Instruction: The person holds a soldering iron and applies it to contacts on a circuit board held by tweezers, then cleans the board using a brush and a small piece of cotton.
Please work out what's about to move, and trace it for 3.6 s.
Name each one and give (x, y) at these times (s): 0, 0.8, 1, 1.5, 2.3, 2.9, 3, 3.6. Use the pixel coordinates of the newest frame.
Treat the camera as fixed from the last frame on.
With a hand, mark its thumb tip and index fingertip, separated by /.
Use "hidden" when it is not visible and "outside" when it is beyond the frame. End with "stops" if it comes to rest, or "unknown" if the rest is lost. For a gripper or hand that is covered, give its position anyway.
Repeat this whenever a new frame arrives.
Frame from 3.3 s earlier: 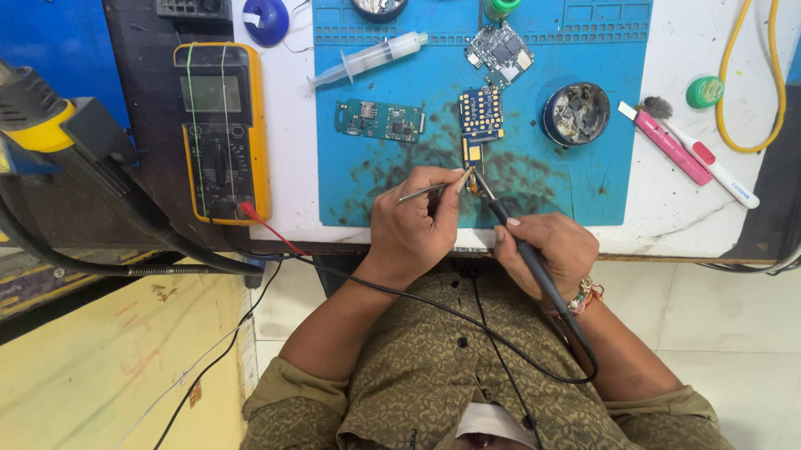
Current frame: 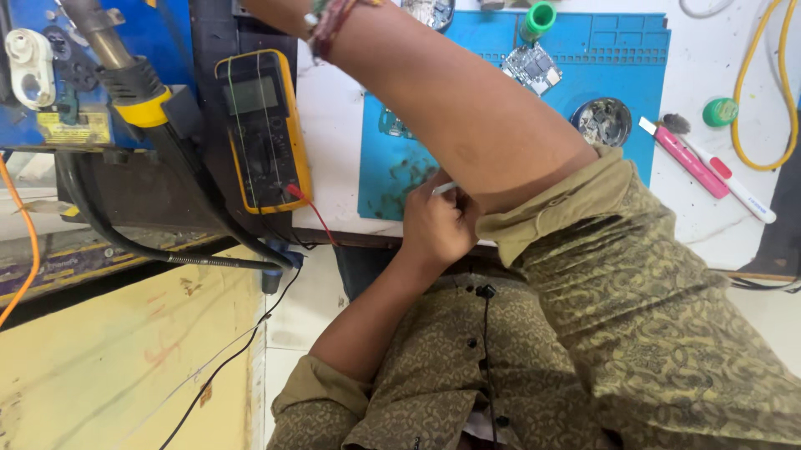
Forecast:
metal tweezers: (444, 188) (456, 186) (457, 186) (512, 208) (604, 179) (552, 211) (548, 211) (540, 216)
blue keypad circuit board: (515, 134) (515, 134) (515, 134) (515, 134) (512, 130) (530, 148) stops
left hand: (474, 196)/(477, 174) (487, 182)/(483, 172) (489, 183)/(481, 172) (514, 231)/(514, 214) (514, 188)/(500, 134) (490, 212)/(480, 184) stops

